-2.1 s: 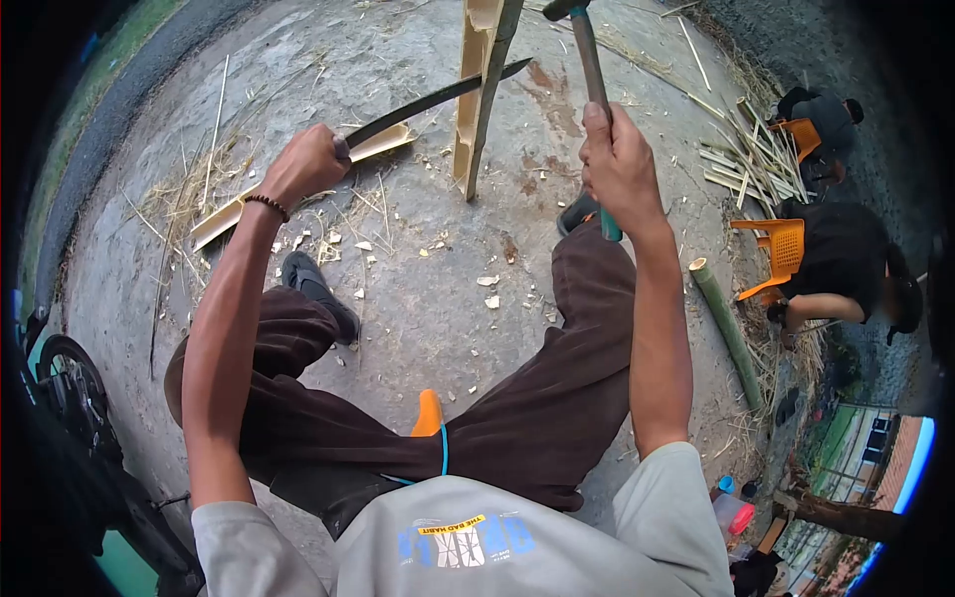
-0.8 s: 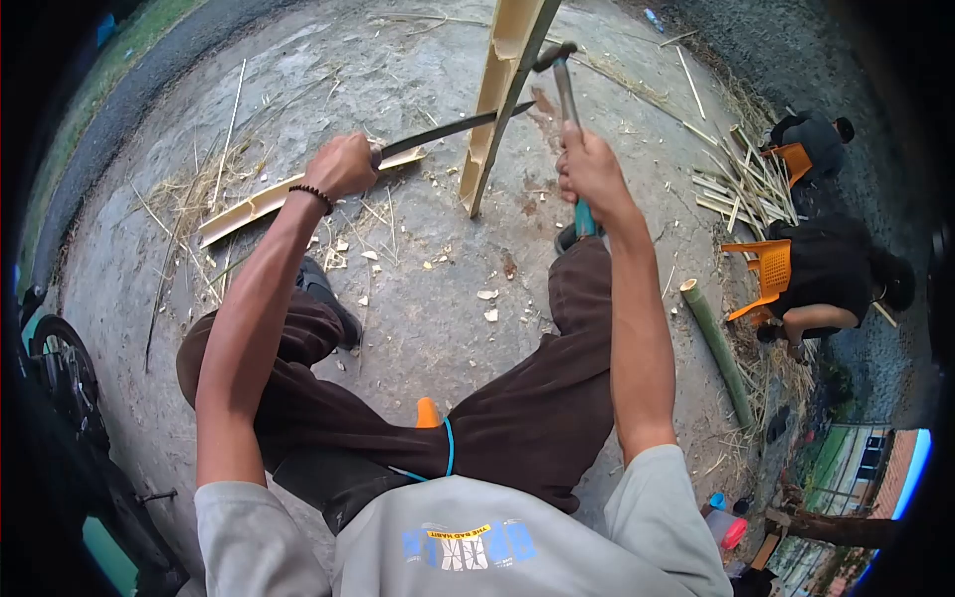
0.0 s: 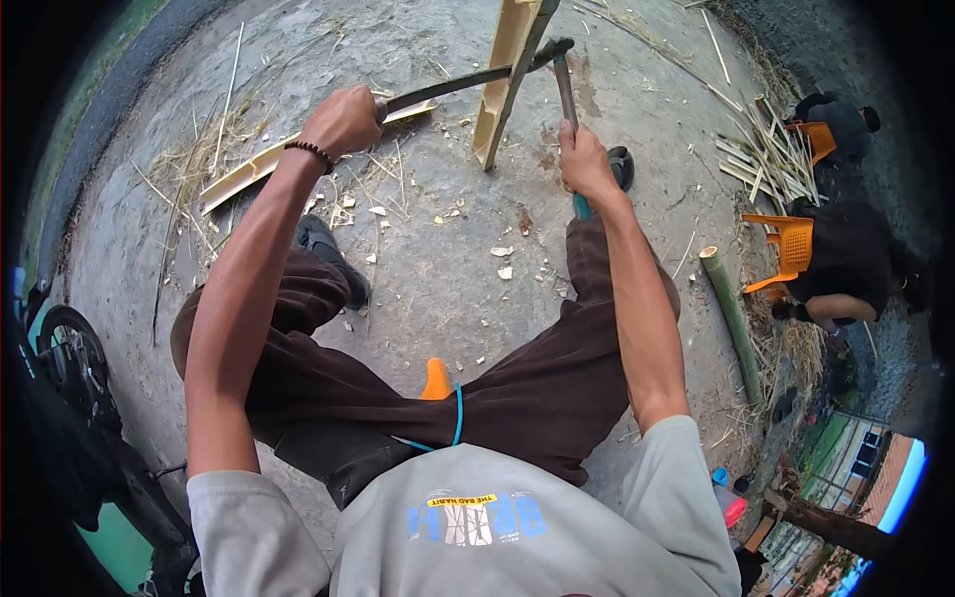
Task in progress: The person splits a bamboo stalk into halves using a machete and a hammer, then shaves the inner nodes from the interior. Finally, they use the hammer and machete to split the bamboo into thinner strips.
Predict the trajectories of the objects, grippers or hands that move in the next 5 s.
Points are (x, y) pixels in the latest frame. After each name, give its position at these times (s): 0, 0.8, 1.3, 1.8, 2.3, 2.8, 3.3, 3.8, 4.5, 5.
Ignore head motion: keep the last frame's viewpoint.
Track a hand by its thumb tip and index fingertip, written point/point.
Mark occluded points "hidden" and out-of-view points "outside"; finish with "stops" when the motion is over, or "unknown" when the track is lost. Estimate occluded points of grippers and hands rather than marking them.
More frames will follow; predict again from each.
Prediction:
machete: (452, 85) (436, 86) (458, 93) (424, 108) (425, 107) (431, 104) (420, 109) (407, 115) (425, 108) (414, 112)
hammer with teal grip: (570, 116) (649, 67) (580, 106) (335, 349) (320, 357) (230, 423) stops
bamboo half with green back: (507, 67) (493, 94) (508, 86) (509, 31) (491, 36) (495, 30) (487, 8) (469, 28) (488, 32) (490, 18)
left hand: (371, 117)/(362, 117) (359, 130)/(352, 132) (378, 123)/(366, 127) (391, 114)/(389, 113) (388, 117)/(389, 113) (392, 116)/(392, 110) (376, 141)/(374, 135) (369, 161)/(366, 153) (384, 119)/(385, 114) (384, 133)/(385, 124)
right hand: (575, 103)/(581, 123) (623, 62)/(616, 85) (595, 99)/(597, 127) (504, 249)/(502, 267) (483, 292)/(496, 287) (464, 283)/(470, 270) (88, 416)/(121, 331) (188, 428)/(165, 395) (248, 407)/(251, 386) (141, 365)/(103, 350)

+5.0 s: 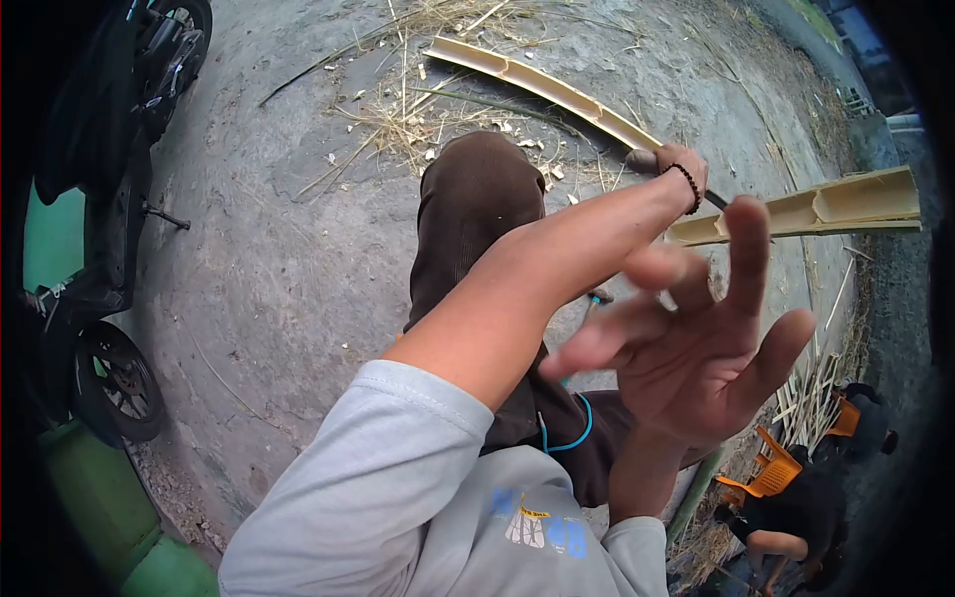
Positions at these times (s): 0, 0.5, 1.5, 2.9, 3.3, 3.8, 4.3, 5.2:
machete: (713, 199) (728, 201) (725, 210) (731, 220) (734, 221) (736, 222) (730, 222) (719, 218)
hammer with teal grip: (591, 309) (591, 309) (591, 309) (659, 323) (859, 354) (841, 328) (823, 331) (768, 299)
bamboo half with green back: (806, 212) (814, 211) (824, 216) (789, 223) (793, 226) (777, 234) (762, 239) (764, 233)
left hand: (685, 187)/(685, 179) (706, 177)/(729, 169) (686, 204)/(685, 195) (685, 200)/(671, 189) (688, 199)/(674, 187) (688, 199)/(675, 189) (684, 199)/(670, 188) (679, 193)/(664, 185)
right hand: (810, 315)/(734, 178) (768, 195)/(689, 128) (719, 234)/(646, 217) (670, 306)/(663, 309) (852, 339)/(849, 330) (854, 309)/(842, 302) (840, 303)/(827, 302) (772, 284)/(759, 288)

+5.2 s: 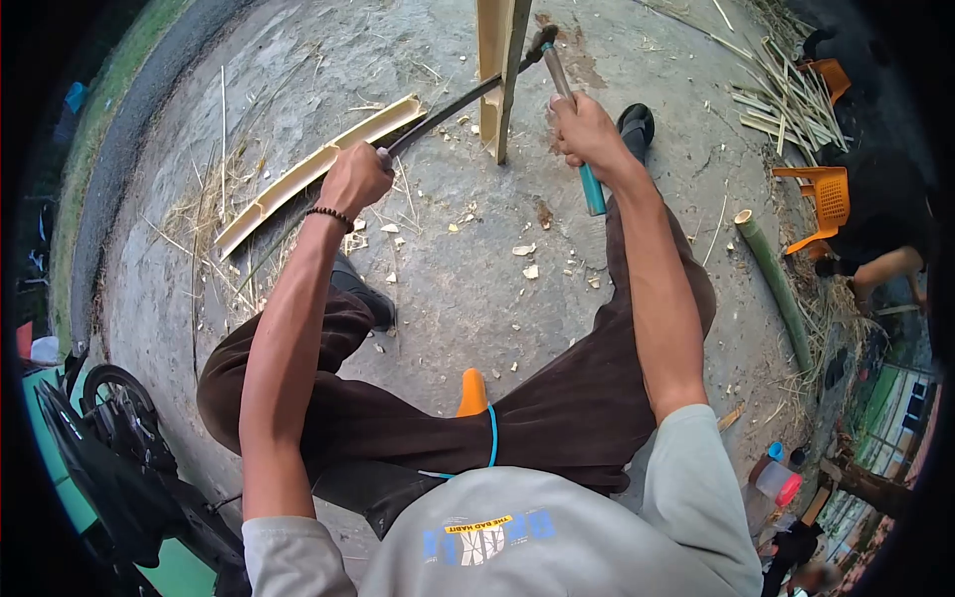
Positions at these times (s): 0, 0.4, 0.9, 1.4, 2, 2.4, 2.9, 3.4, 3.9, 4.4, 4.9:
machete: (445, 113) (452, 107) (447, 112) (448, 115) (445, 118) (445, 121) (444, 122) (448, 133) (431, 119) (465, 123) (469, 118)
hammer with teal grip: (569, 107) (563, 87) (567, 75) (557, 120) (560, 99) (551, 117) (561, 120) (495, 137) (531, 147) (603, 133) (580, 134)
bamboo half with green back: (500, 60) (500, 58) (497, 66) (500, 58) (496, 83) (498, 71) (493, 90) (509, 44) (474, 105) (517, 82) outside
left hand: (382, 158)/(368, 169) (385, 159)/(370, 173) (379, 160)/(364, 173) (382, 165)/(368, 172) (381, 163)/(369, 169) (381, 158)/(371, 162) (386, 166)/(373, 173) (394, 164)/(382, 166) (376, 174)/(374, 177) (403, 152)/(387, 164) (414, 152)/(403, 158)
right hand: (553, 90)/(553, 109) (551, 83)/(566, 87) (554, 80)/(566, 87) (549, 108)/(560, 110) (545, 83)/(541, 105) (542, 90)/(554, 107) (551, 110)/(551, 141) (484, 128)/(489, 161) (522, 137)/(527, 164) (594, 124)/(584, 130) (574, 124)/(566, 134)

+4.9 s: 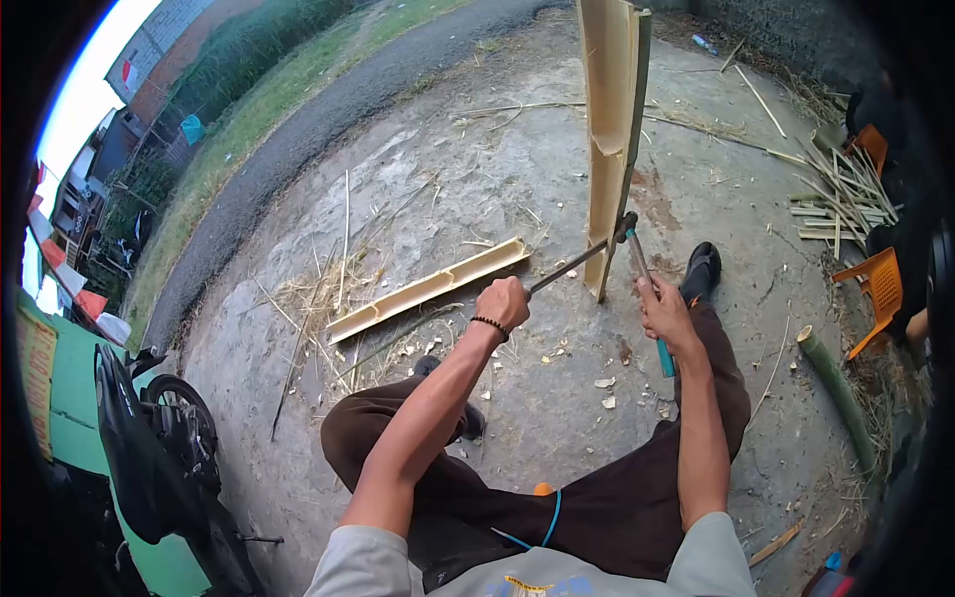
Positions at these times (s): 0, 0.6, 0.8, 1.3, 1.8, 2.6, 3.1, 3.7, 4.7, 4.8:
machete: (564, 269) (537, 289) (528, 299) (535, 307) (541, 310) (518, 311) stops
hammer with teal grip: (646, 284) (773, 255) (802, 139) (682, 31) (701, 35) (694, 268) (666, 389) (644, 360) (612, 338) (625, 312)
bamboo half with green back: (612, 149) (607, 175) (598, 181) (617, 195) (629, 198) (598, 176) (626, 190) (568, 180) (574, 241) (574, 251)
left hand: (521, 293)/(512, 296) (486, 307)/(471, 305) (477, 321)/(461, 313) (488, 320)/(475, 320) (492, 335)/(479, 331) (473, 328)/(466, 327) (472, 313)/(468, 312) (461, 332)/(454, 331) (460, 323)/(451, 325) (460, 325)/(451, 327)
right hand: (641, 276)/(636, 283) (762, 241)/(754, 257) (778, 117)/(779, 140) (668, 37)/(684, 30) (689, 41)/(708, 33) (630, 283)/(656, 269) (635, 397)/(640, 354) (637, 358)/(640, 346) (606, 333)/(605, 333) (619, 323)/(608, 326)

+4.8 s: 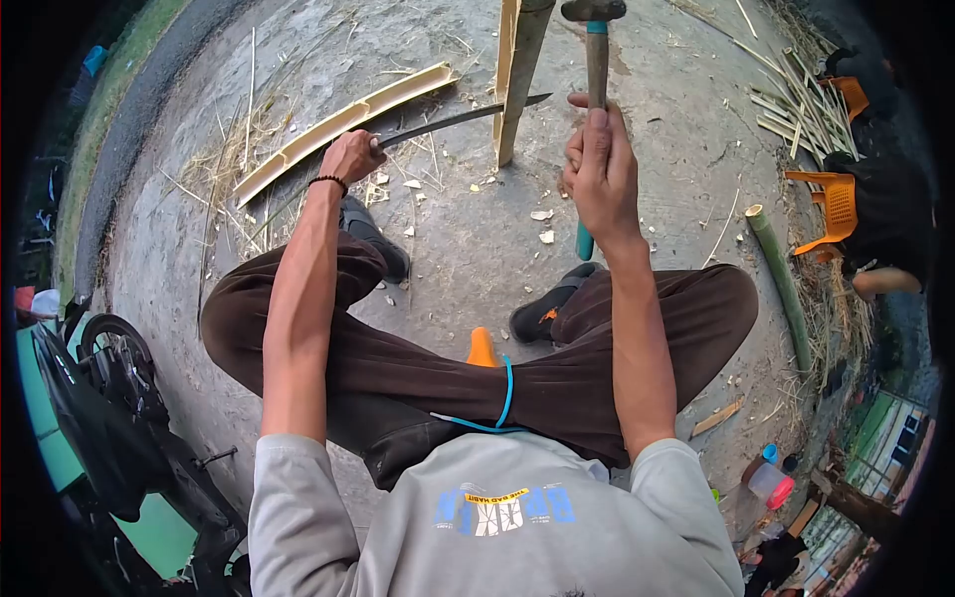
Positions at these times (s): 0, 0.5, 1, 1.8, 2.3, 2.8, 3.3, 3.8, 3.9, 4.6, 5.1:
hammer with teal grip: (597, 101) (611, 101) (630, 92) (580, 108) (586, 103) (607, 90) (649, 80) (621, 88) (562, 131) (557, 124) (553, 139)
bamboo half with green back: (516, 63) (518, 81) (511, 92) (510, 86) (505, 89) (501, 94) (500, 83) (515, 77) (507, 73) (512, 82) (513, 64)
right hand: (590, 111)/(571, 119) (604, 105)/(585, 128) (601, 98)/(587, 122) (577, 113)/(566, 149) (585, 99)/(569, 134) (593, 94)/(571, 134) (619, 84)/(583, 111) (601, 97)/(573, 129) (552, 130)/(547, 154) (552, 112)/(550, 144) (548, 125)/(545, 144)

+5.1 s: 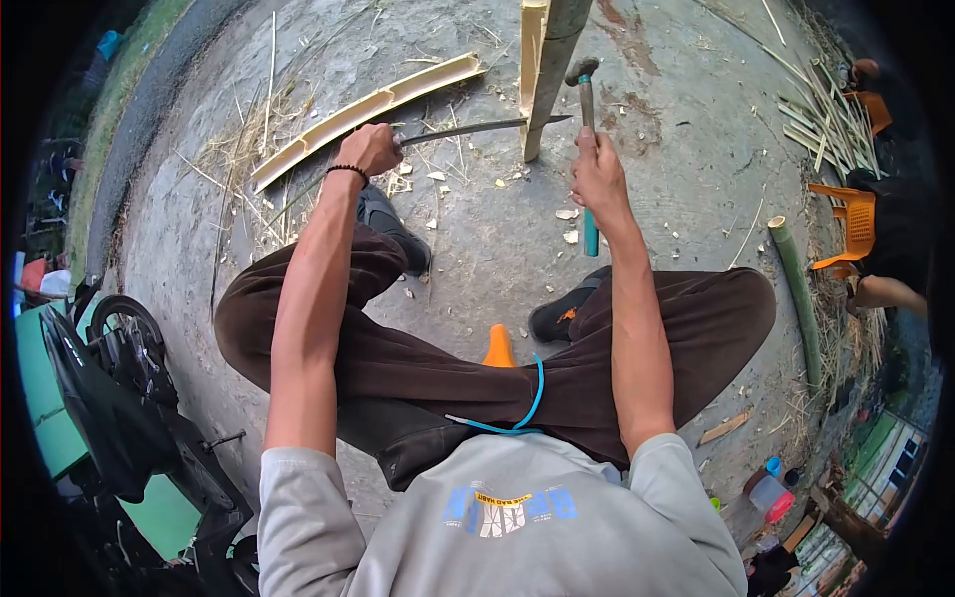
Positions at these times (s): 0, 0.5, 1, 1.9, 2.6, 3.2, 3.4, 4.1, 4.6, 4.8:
machete: (470, 128) (474, 122) (513, 139) (515, 144) stops
hammer with teal grip: (588, 142) (587, 151) (595, 155) (593, 161) (568, 166) (570, 153) (593, 139) (634, 150) (618, 118) (585, 163)
bamboo half with green back: (546, 60) outside outside outside outside outside outside outside (565, 6) (561, 7)
left hand: (396, 145)/(384, 147) (428, 160)/(418, 166) (473, 179)/(465, 182) (483, 184)/(482, 185) (480, 187)/(476, 191) (479, 189)/(478, 188) (481, 189)/(474, 194) (475, 194)/(468, 200) (481, 195)/(475, 200) (482, 197)/(476, 201)
right hand: (583, 127)/(578, 146) (572, 142)/(567, 139) (584, 146)/(576, 151) (581, 150)/(574, 152) (556, 171)/(556, 156) (561, 164)/(565, 183) (581, 163)/(583, 176) (610, 159)/(607, 171) (614, 144)/(612, 160) (583, 167)/(590, 181)

